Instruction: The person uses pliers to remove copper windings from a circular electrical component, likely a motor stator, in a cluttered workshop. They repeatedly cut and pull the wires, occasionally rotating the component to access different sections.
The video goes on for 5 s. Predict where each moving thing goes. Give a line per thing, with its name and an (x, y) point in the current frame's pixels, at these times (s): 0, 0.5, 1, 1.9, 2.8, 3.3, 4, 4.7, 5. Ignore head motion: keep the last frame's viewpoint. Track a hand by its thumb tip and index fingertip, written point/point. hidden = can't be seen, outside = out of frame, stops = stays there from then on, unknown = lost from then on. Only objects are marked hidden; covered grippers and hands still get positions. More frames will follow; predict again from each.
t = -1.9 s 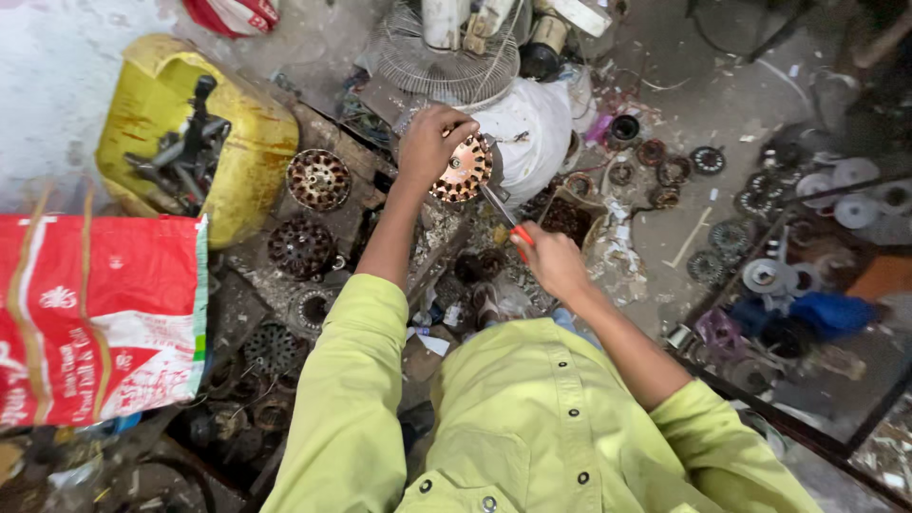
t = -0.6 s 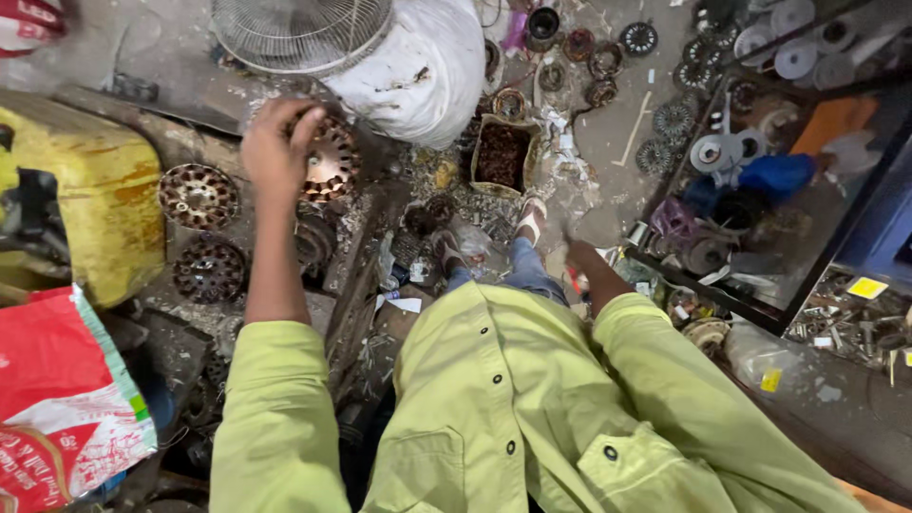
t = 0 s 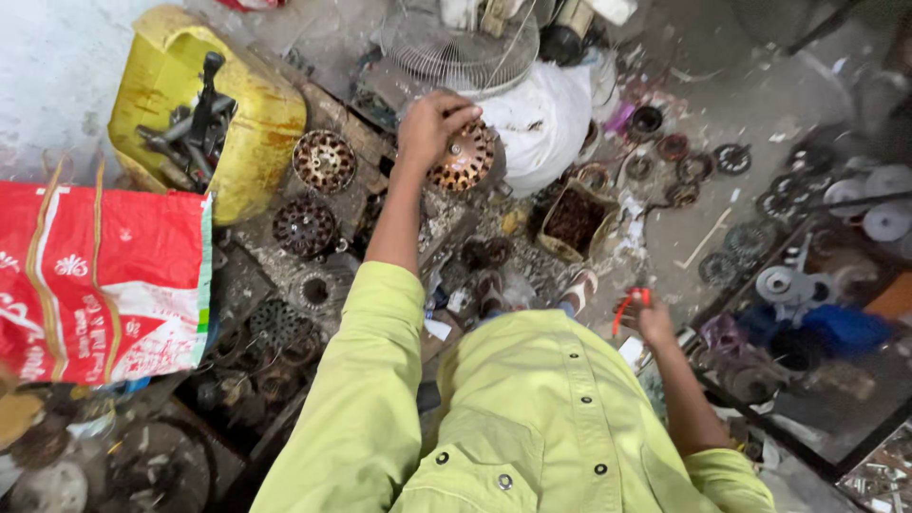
round copper-wound motor stator: (460, 154) (480, 123) (482, 127) (478, 141) (479, 136) (485, 131) (475, 134) (486, 131) (486, 146)
red-handled long-nose pliers: (636, 298) (587, 242) (541, 161) (514, 201) (591, 243) (539, 176) (504, 179) (668, 326) (589, 244)
left hand: (477, 111)/(467, 106) (465, 84)/(452, 80) (482, 80)/(475, 84) (479, 99)/(470, 99) (469, 90)/(461, 92) (483, 92)/(476, 89) (474, 95)/(465, 97) (475, 82)/(461, 84) (499, 94)/(485, 90)
right hand: (631, 285)/(622, 283) (586, 249)/(587, 249) (545, 180)/(565, 173) (516, 211)/(517, 199) (587, 242)/(594, 239) (553, 195)/(560, 189) (503, 190)/(511, 184) (638, 337)/(649, 323) (583, 248)/(587, 249)

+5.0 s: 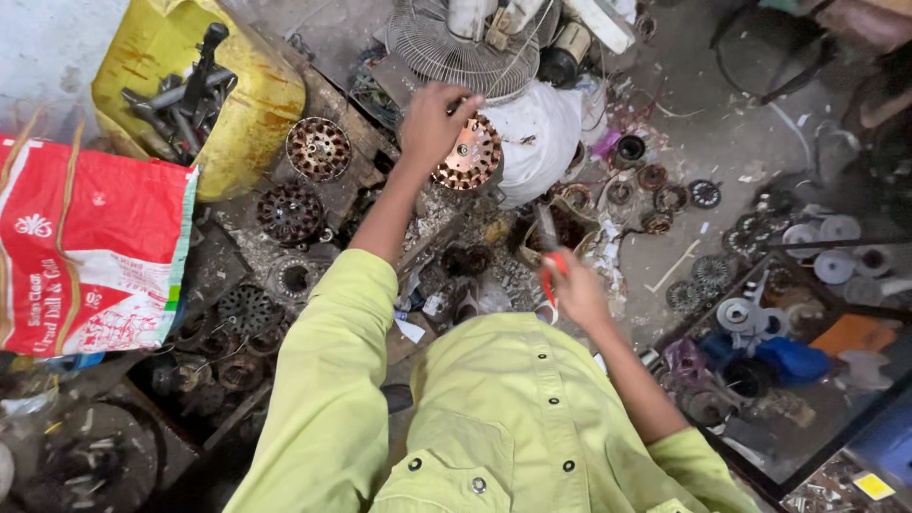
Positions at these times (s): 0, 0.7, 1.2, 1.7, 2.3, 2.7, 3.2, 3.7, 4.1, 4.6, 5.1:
red-handled long-nose pliers: (553, 258) (503, 217) (537, 253) (616, 356) (517, 215) (519, 200) (502, 215) (537, 260) (613, 352) (513, 225) (512, 220)
left hand: (482, 103)/(469, 98) (492, 108)/(483, 105) (486, 105)/(475, 102) (450, 86)/(441, 88) (479, 100)/(472, 97) (473, 94)/(469, 92) (478, 104)/(470, 102) (487, 106)/(476, 102) (459, 90)/(446, 89) (490, 111)/(482, 109) (496, 109)/(488, 105)
right hand: (547, 261)/(551, 263) (495, 218)/(487, 226) (535, 250)/(539, 238) (609, 327)/(601, 333) (515, 222)/(524, 222) (511, 212)/(521, 220) (501, 211)/(489, 221) (542, 267)/(539, 253) (613, 337)/(607, 338) (516, 235)/(523, 233) (506, 216)/(496, 228)

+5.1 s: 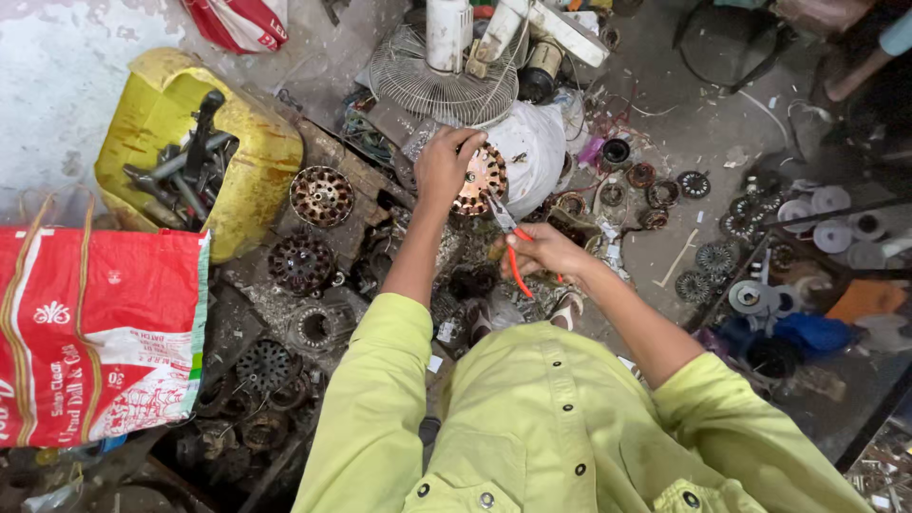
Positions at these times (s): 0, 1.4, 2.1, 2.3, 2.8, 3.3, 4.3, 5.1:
red-handled long-nose pliers: (514, 237) (595, 295) (513, 215) (520, 229) (542, 256) (634, 349) (533, 223) (525, 225)
left hand: (482, 136)/(474, 133) (467, 135)/(455, 136) (482, 130)/(473, 127) (483, 132)/(475, 130) (481, 135)/(472, 130) (463, 131)/(452, 127) (472, 138)/(462, 134) (479, 146)/(471, 145)
right hand: (508, 234)/(501, 247) (594, 281)/(589, 282) (524, 231)/(530, 228) (509, 232)/(503, 243) (548, 264)/(543, 253) (628, 328)/(623, 329) (537, 236)/(540, 231) (539, 231)/(531, 224)

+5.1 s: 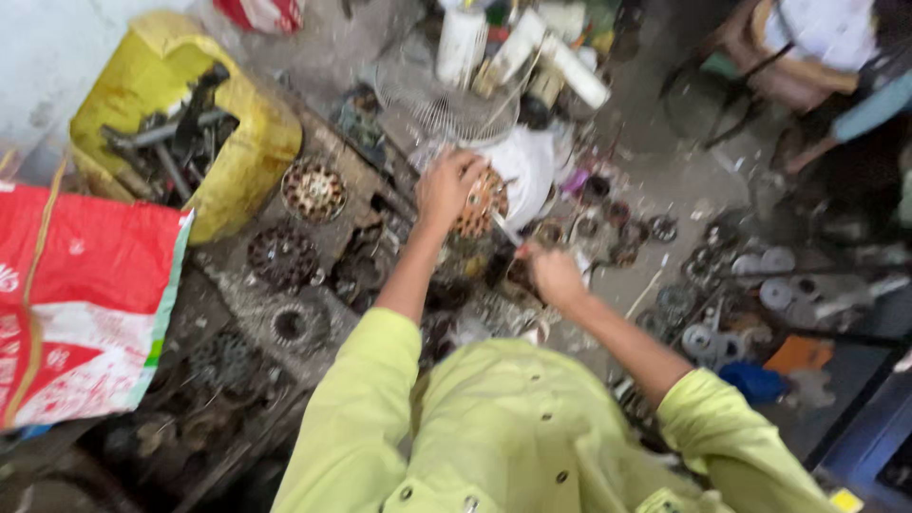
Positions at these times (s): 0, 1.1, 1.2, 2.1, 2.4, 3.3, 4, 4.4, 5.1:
red-handled long-nose pliers: (519, 244) (606, 372) (605, 354) (505, 258) (536, 277) (601, 337) (577, 310) (537, 262) (520, 255)
left hand: (485, 160)/(476, 158) (462, 149)/(449, 148) (462, 147)/(446, 144) (495, 161)/(483, 160) (494, 161)/(483, 154) (488, 156)/(478, 154) (463, 151)/(463, 155) (503, 155)/(490, 150) (494, 161)/(485, 162)
right hand: (532, 251)/(525, 243) (599, 356)/(601, 362) (597, 339)/(592, 345) (502, 254)/(489, 256) (523, 279)/(527, 267) (596, 327)/(588, 327) (574, 314)/(568, 315) (539, 270)/(546, 270) (521, 248)/(512, 257)

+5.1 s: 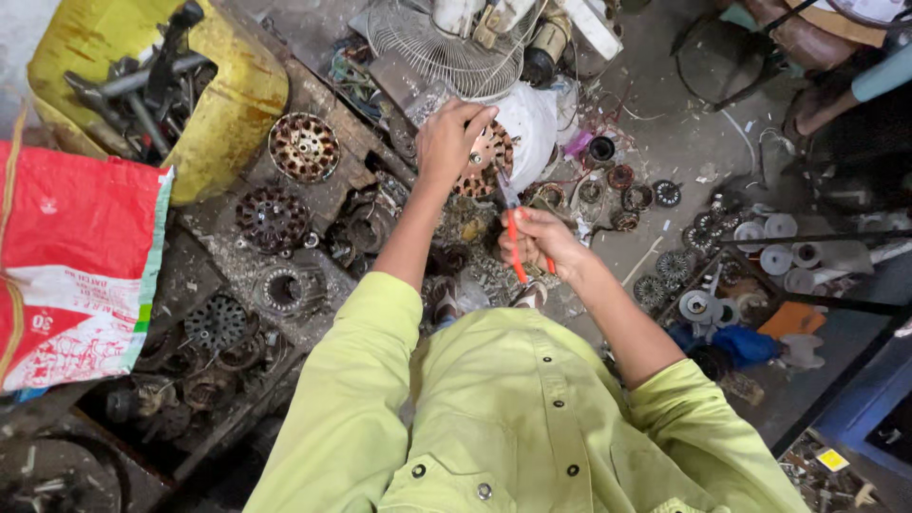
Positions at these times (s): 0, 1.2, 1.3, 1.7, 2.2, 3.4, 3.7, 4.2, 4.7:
red-handled long-nose pliers: (516, 219) (600, 328) (595, 306) (530, 231) (518, 228) (570, 288) (515, 235) (500, 232) (576, 328)
left hand: (493, 115)/(483, 116) (467, 106)/(454, 106) (476, 119)/(464, 117) (512, 118)/(504, 116) (505, 117)/(496, 116) (494, 118)/(478, 114) (507, 110)/(497, 105) (507, 112)/(496, 110) (503, 117)/(491, 115)
right hand: (517, 212)/(507, 222) (596, 314)/(592, 320) (592, 301)/(586, 303) (528, 239)/(533, 240) (519, 226)/(509, 234) (564, 282)/(562, 282) (512, 240)/(519, 241) (496, 223)/(483, 230) (568, 308)/(571, 311)

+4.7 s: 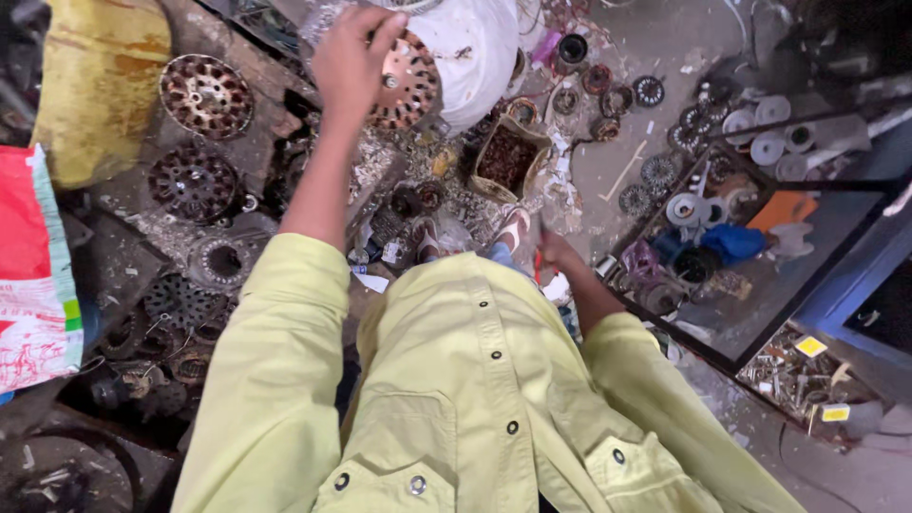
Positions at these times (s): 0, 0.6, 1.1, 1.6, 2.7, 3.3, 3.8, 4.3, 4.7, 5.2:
red-handled long-nose pliers: (542, 252) (471, 178) (452, 149) (442, 180) (440, 154) (442, 166) (579, 291) (536, 213) (462, 166) (453, 175)
left hand: (400, 20)/(388, 19) (390, 16)/(381, 19) (394, 17)/(387, 19) (400, 27)/(392, 27) (395, 22)/(383, 24) (388, 20)/(376, 20) (409, 24)/(397, 27) (367, 21)/(359, 21) (390, 30)/(383, 20) (394, 30)/(385, 22)
right hand: (531, 233)/(534, 236) (470, 187)/(476, 185) (457, 164)/(467, 167) (436, 173)/(435, 186) (429, 156)/(435, 160) (432, 169)/(437, 152) (577, 274)/(573, 276) (531, 206)/(530, 208) (456, 174)/(467, 170) (451, 162)/(453, 169)

